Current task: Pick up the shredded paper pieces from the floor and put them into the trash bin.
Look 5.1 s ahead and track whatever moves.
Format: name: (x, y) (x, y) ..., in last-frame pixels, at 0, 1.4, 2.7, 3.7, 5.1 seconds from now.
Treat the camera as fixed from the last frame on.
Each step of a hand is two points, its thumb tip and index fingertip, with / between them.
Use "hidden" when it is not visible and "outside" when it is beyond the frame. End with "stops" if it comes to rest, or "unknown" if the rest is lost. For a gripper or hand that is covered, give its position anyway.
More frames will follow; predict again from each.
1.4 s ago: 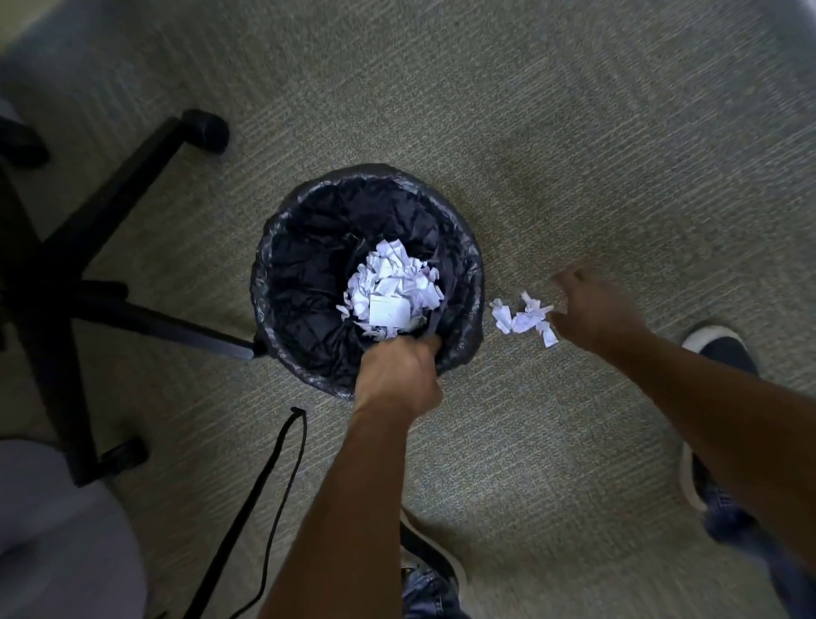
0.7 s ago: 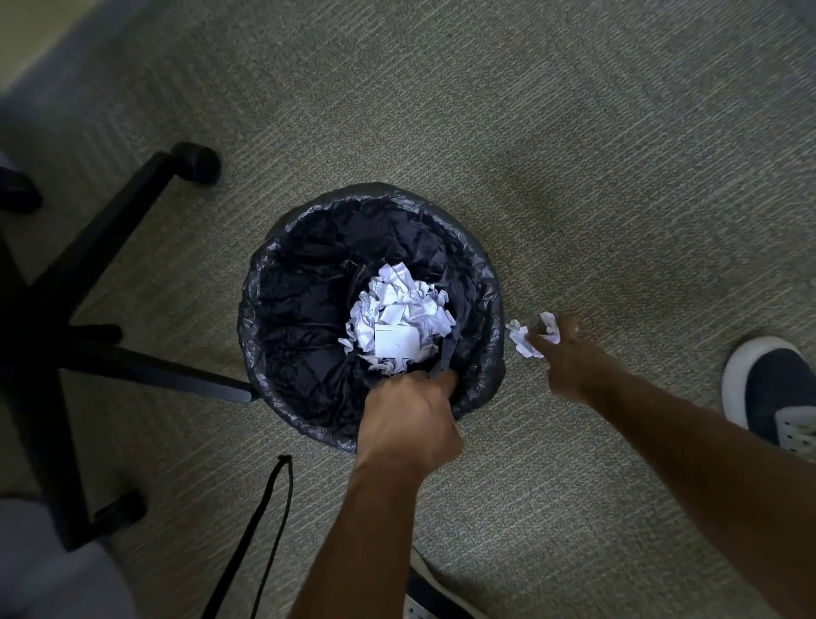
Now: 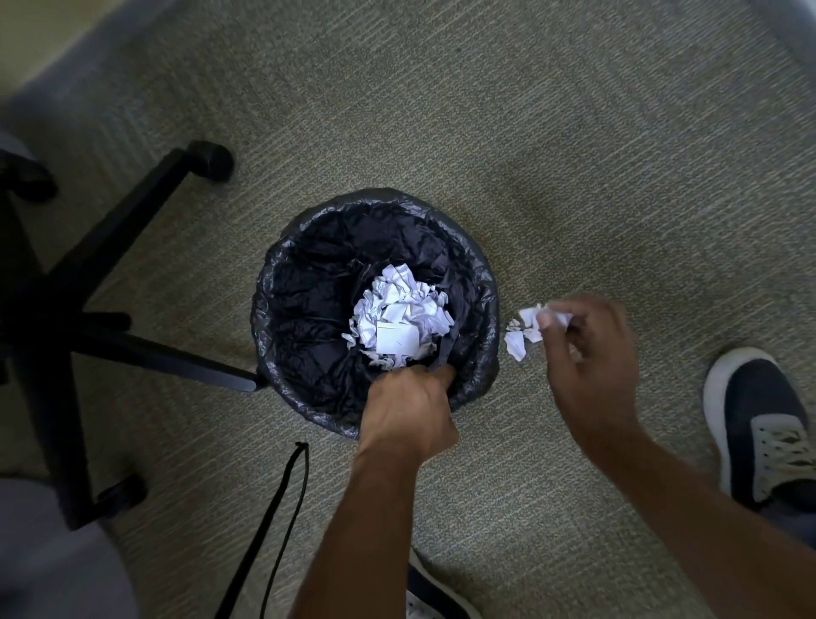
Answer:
right hand: (552, 317)/(555, 313) (521, 358)/(504, 323) (521, 336)/(508, 311) (508, 361)/(489, 340) (531, 310)/(536, 309)

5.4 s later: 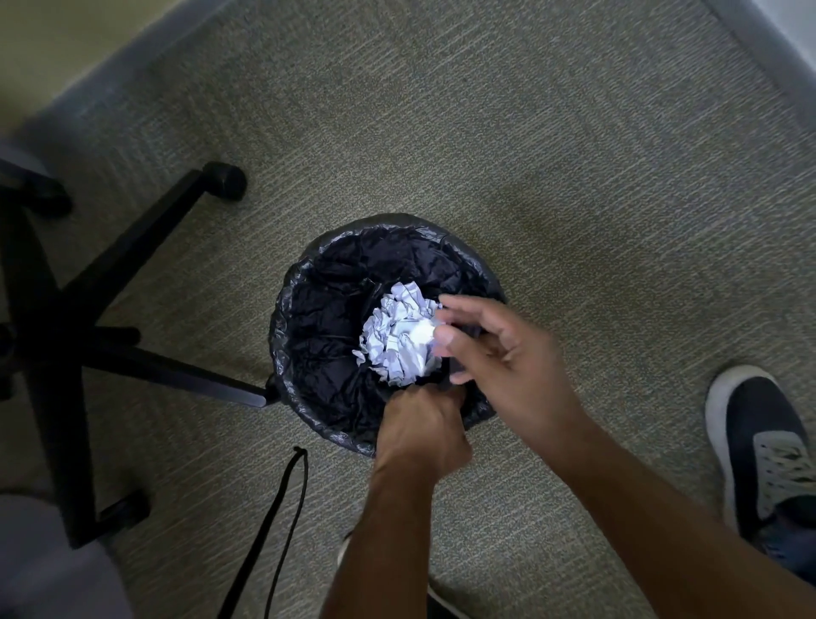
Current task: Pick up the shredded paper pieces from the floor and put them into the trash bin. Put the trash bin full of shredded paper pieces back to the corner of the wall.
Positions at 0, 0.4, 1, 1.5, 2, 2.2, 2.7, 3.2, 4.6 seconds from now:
round trash bin with black liner: (390, 334) (392, 334) (397, 336) (391, 338) (392, 329) (391, 337) (410, 279) hidden hidden
tiny white paper scrap: hidden (524, 353) (521, 333) (517, 310) hidden hidden hidden hidden hidden
left hand: (456, 425)/(467, 387) (449, 425)/(459, 393) (448, 427)/(455, 405) (445, 430)/(453, 392) (432, 414)/(408, 391) (360, 400)/(299, 359) (346, 328)/(268, 330) unknown
right hand: (448, 335)/(444, 305) (515, 347)/(511, 338) (539, 379)/(520, 358) (519, 339)/(515, 313) (495, 323)/(512, 278) (484, 333)/(501, 316) (546, 260)/(554, 233) unknown

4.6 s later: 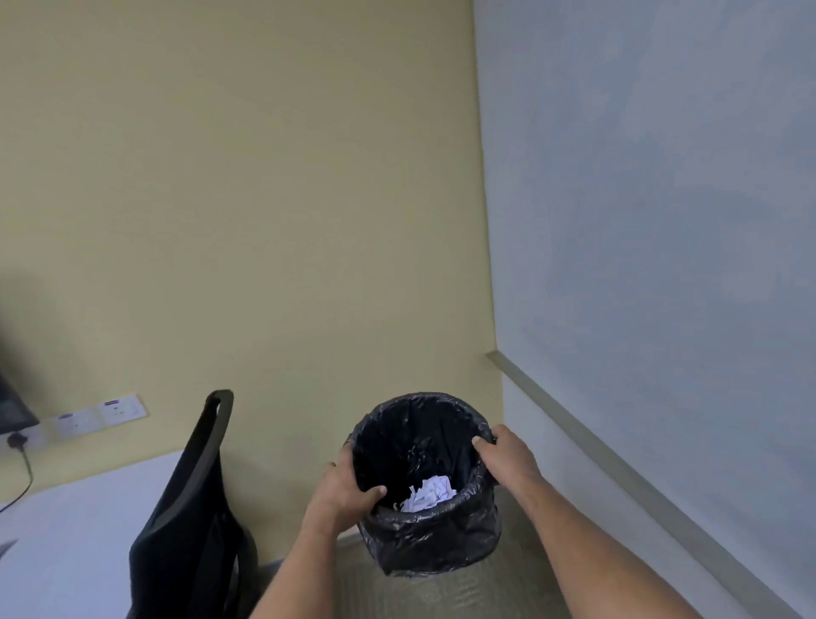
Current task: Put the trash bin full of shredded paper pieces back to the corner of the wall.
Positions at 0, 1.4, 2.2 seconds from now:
round trash bin with black liner: (425, 480) (435, 454) (446, 506)
left hand: (385, 489)/(354, 443) (424, 478)/(414, 466) (447, 540)/(431, 525)
right hand: (476, 437)/(483, 446) (463, 456)/(462, 452) (472, 510)/(471, 500)

